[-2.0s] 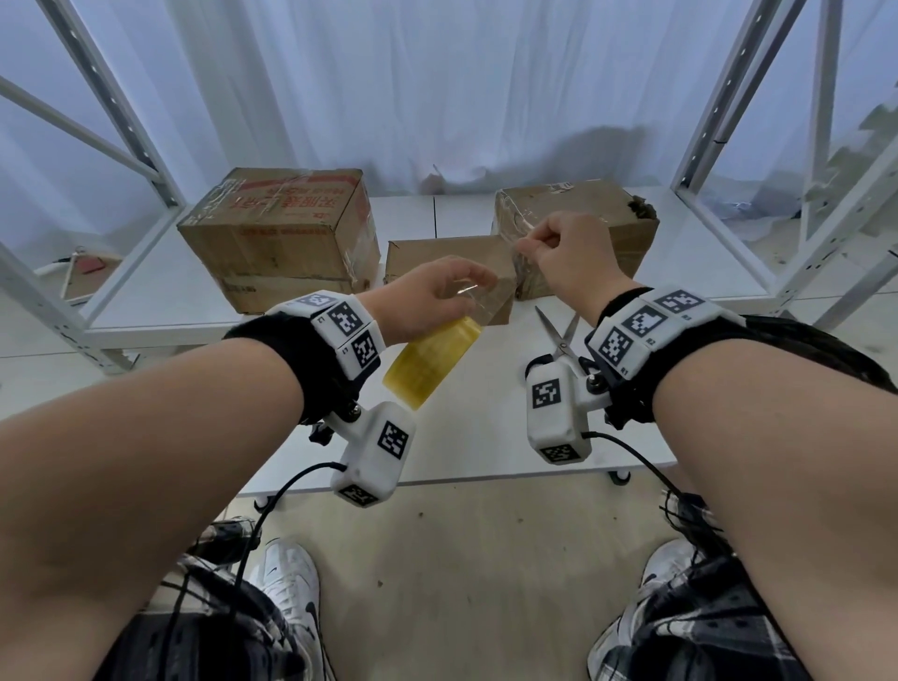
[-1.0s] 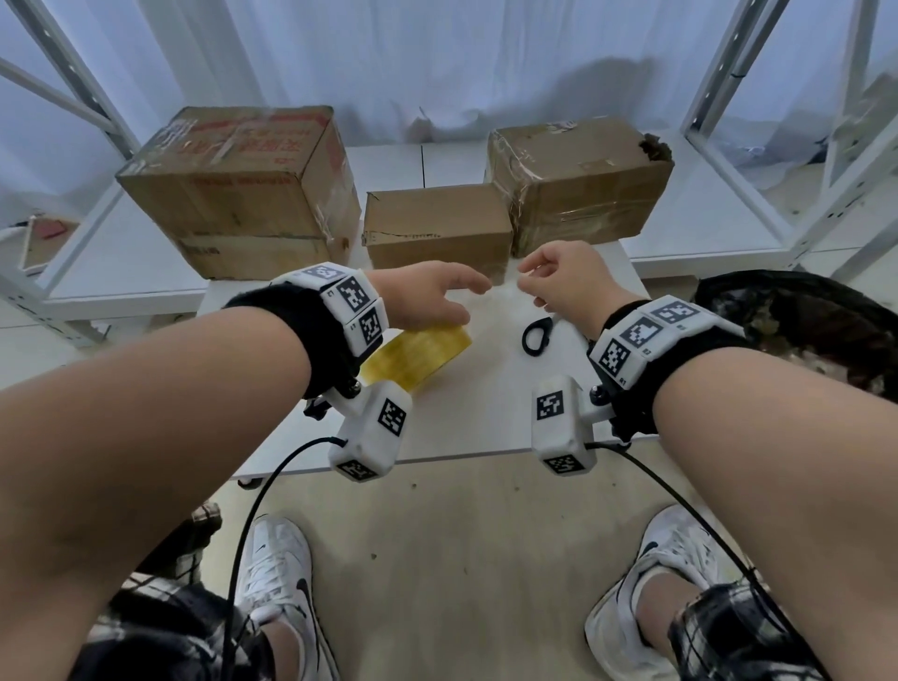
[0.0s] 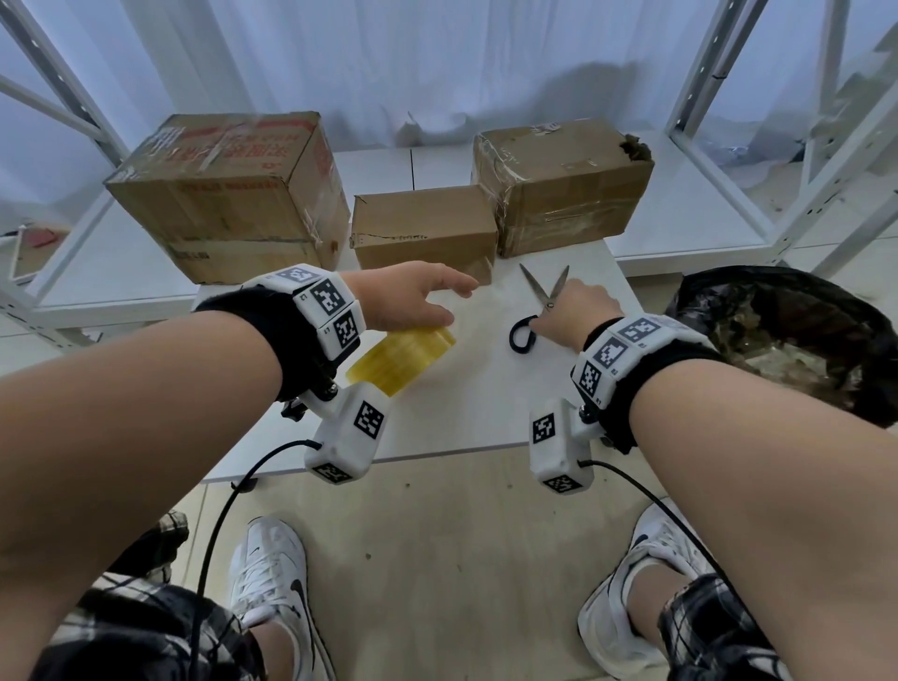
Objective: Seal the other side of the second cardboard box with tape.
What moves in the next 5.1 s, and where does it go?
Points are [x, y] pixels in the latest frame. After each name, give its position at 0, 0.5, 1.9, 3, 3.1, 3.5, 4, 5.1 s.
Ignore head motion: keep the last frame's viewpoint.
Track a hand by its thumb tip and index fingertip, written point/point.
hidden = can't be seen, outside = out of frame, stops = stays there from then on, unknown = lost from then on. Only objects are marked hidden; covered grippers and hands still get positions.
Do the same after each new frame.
yellow tape roll: [401, 358] [399, 365] [375, 369] [399, 384] [398, 381] [382, 379] [384, 367] [395, 351]
black-handled scissors: [546, 307] [539, 318] [476, 376] [470, 351] [466, 350] [460, 343] [458, 331] [473, 315]
left hand: [449, 317]/[476, 284] [446, 320]/[468, 280] [377, 343]/[394, 295] [391, 332]/[415, 291] [383, 334]/[411, 294] [371, 327]/[402, 283] [384, 332]/[418, 278] [404, 315]/[425, 253]
right hand: [536, 320]/[561, 311] [545, 339]/[562, 308] [475, 409]/[493, 364] [470, 390]/[479, 333] [470, 387]/[477, 330] [466, 383]/[471, 332] [462, 373]/[469, 327] [470, 358]/[483, 320]

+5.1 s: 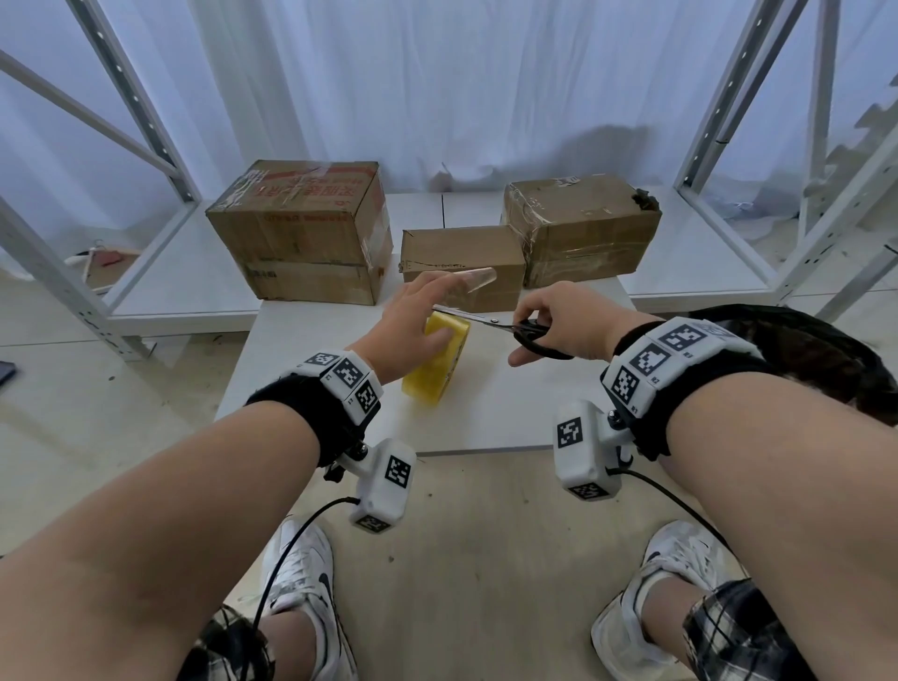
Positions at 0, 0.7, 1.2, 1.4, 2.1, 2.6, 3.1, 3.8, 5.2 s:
yellow tape roll: [436, 358] [444, 352] [452, 350] [448, 351] [408, 371] [400, 382] stops
black-handled scissors: [507, 327] [508, 326] [522, 329] [579, 303] [539, 352] stops
strip of clear tape: hidden hidden hidden [457, 254] [450, 295] [449, 240] [441, 254] [442, 263] [433, 253]
left hand: [448, 326]/[468, 276] [455, 324]/[448, 247] [470, 325]/[465, 249] [467, 325]/[463, 251] [423, 352]/[464, 293] [449, 260]/[456, 232] [433, 277]/[449, 249] [429, 272]/[444, 264] [412, 246]/[407, 241]
right hand: [503, 363]/[514, 333] [502, 360]/[518, 324] [522, 360]/[537, 330] [552, 315]/[569, 318] [542, 345]/[548, 336] [442, 266]/[455, 207] [447, 252]/[447, 231] [443, 261]/[451, 252] [452, 268]/[446, 242]

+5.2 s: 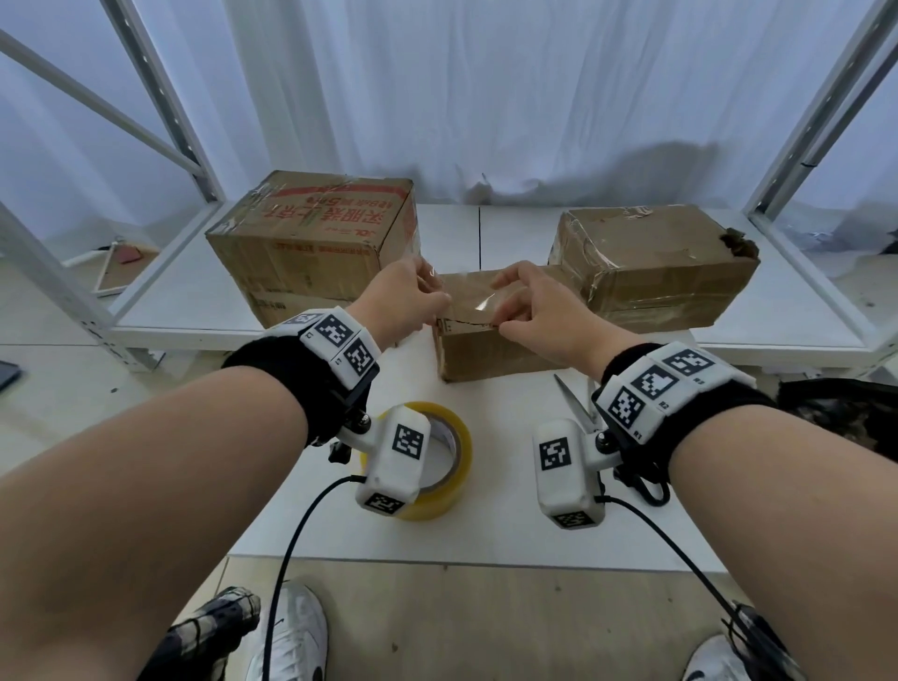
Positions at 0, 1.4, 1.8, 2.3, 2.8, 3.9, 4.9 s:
strip of clear tape: [473, 302] [486, 317] [487, 321] [475, 326] [473, 325] [477, 327] [473, 289]
left hand: [447, 291]/[442, 284] [459, 333]/[447, 317] [465, 325]/[457, 330] [462, 319]/[446, 331] [460, 320]/[442, 335] [449, 316]/[441, 330] [466, 284]/[456, 288]
right hand: [495, 323]/[490, 289] [535, 304]/[528, 252] [510, 323]/[523, 254] [485, 324]/[528, 253] [485, 322]/[532, 254] [505, 321]/[580, 237] [473, 280]/[505, 271]

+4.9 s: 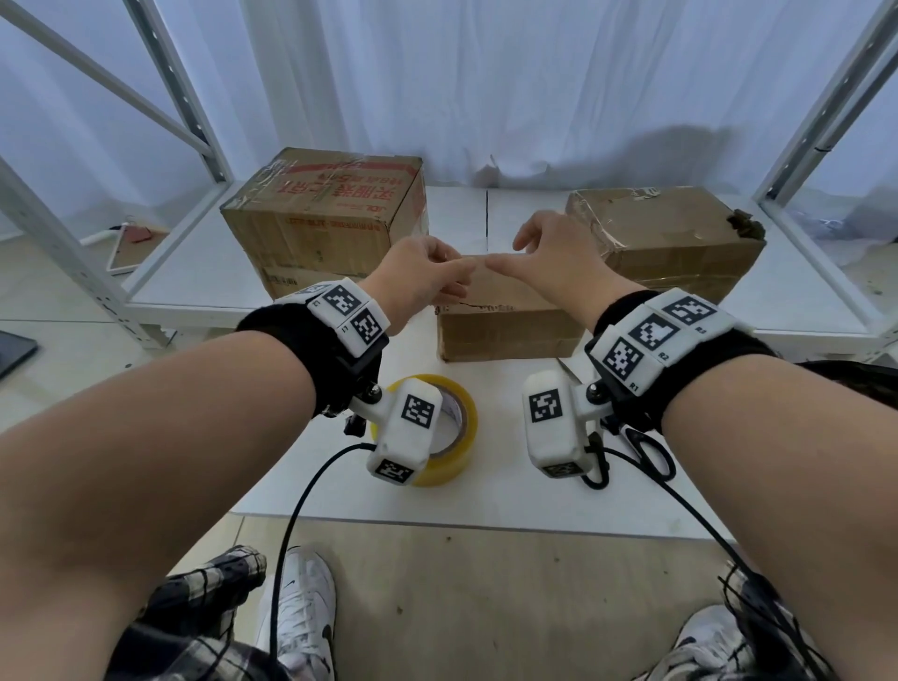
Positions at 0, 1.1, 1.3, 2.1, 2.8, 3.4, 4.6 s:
yellow tape roll: [427, 428] [427, 428] [427, 428] [427, 428] [427, 428] [427, 428] [464, 327]
strip of clear tape: [481, 264] [490, 303] [488, 305] [479, 310] [488, 306] [487, 309] hidden
left hand: [475, 260]/[465, 263] [472, 288]/[465, 301] [472, 289]/[463, 302] [473, 298]/[465, 311] [487, 307]/[490, 297] [461, 308]/[463, 301] [461, 350]/[459, 337]
right hand: [481, 255]/[513, 247] [509, 287]/[520, 295] [503, 293]/[523, 297] [485, 342]/[482, 286] [496, 305]/[493, 287] [550, 316]/[510, 292] [479, 331]/[493, 267]

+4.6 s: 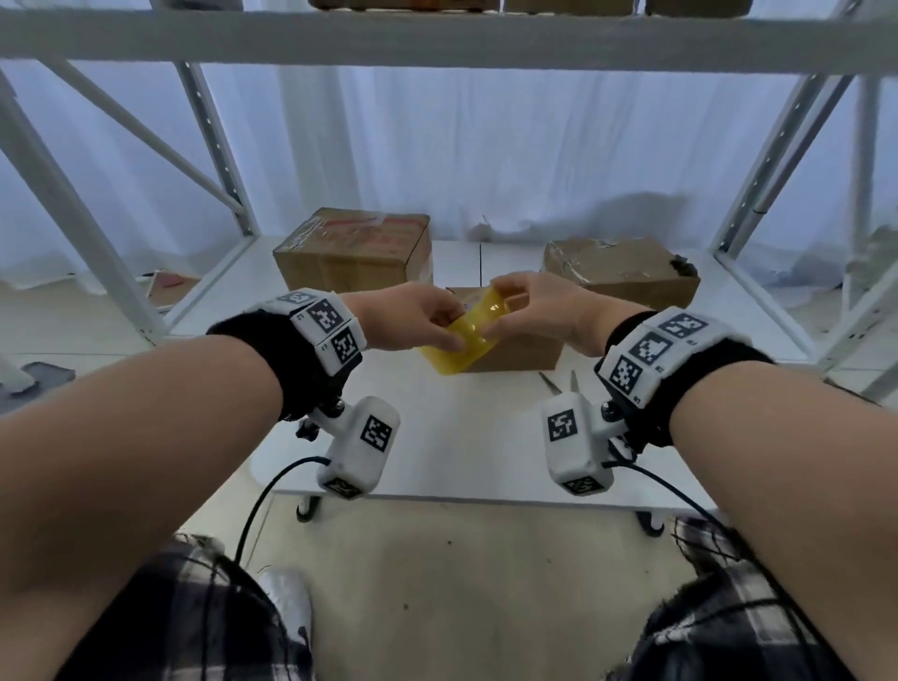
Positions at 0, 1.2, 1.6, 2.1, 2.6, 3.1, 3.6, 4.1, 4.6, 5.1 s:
yellow tape roll: [464, 333] [416, 343] [455, 364] [441, 366] [444, 381] [468, 412] [482, 418] [482, 410] [473, 408] [472, 406]
left hand: [463, 346]/[461, 339] [453, 320]/[446, 272] [483, 337]/[501, 292] [482, 323]/[486, 297] [484, 344]/[517, 328] [509, 375]/[533, 352] [518, 388]/[538, 357] [519, 398]/[546, 346] [512, 388]/[537, 335] [502, 390]/[500, 321]
right hand: [476, 332]/[485, 291] [494, 269]/[485, 274] [535, 273]/[527, 277] [555, 257]/[546, 256] [546, 286]/[545, 288] [560, 313]/[559, 313] [553, 307]/[552, 308] [561, 331]/[559, 335] [554, 320]/[552, 320] [545, 311]/[544, 311]

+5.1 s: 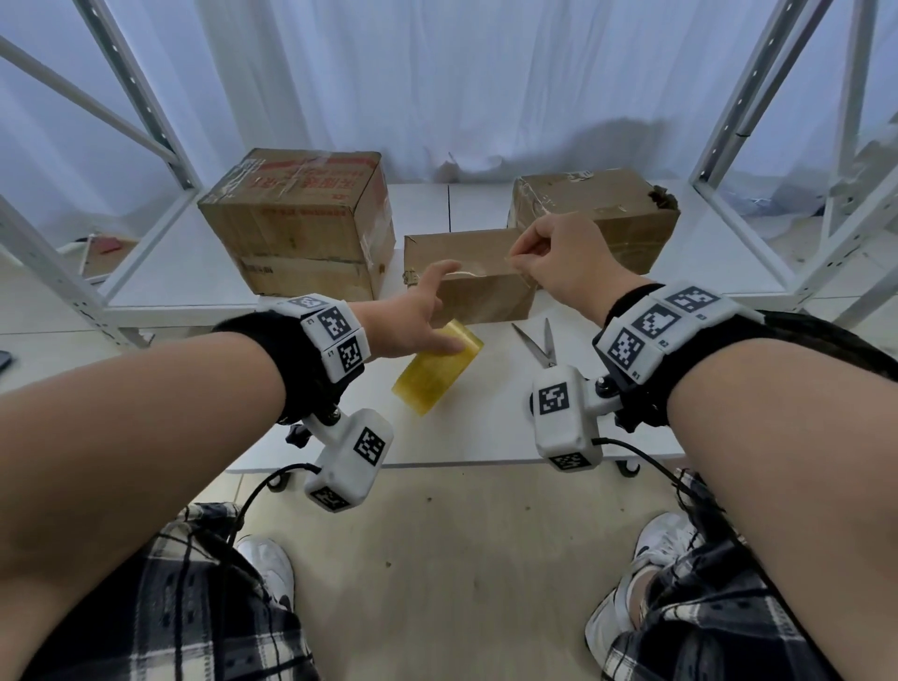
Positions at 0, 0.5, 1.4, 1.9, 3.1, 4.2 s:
yellow tape roll: [436, 366] [454, 328] [443, 356] [415, 359] [431, 363] [357, 297]
black-handled scissors: [550, 365] [550, 365] [550, 365] [550, 365] [552, 365] [494, 269]
left hand: [467, 348]/[462, 271] [459, 333]/[471, 274] [477, 302]/[490, 283] [458, 316]/[494, 289] [467, 319]/[492, 290] [378, 242]/[389, 214]
right hand: [511, 257]/[509, 256] [523, 262]/[521, 263] [503, 238]/[503, 238] [515, 225]/[511, 223] [542, 384]/[568, 382] [482, 294]/[491, 293]

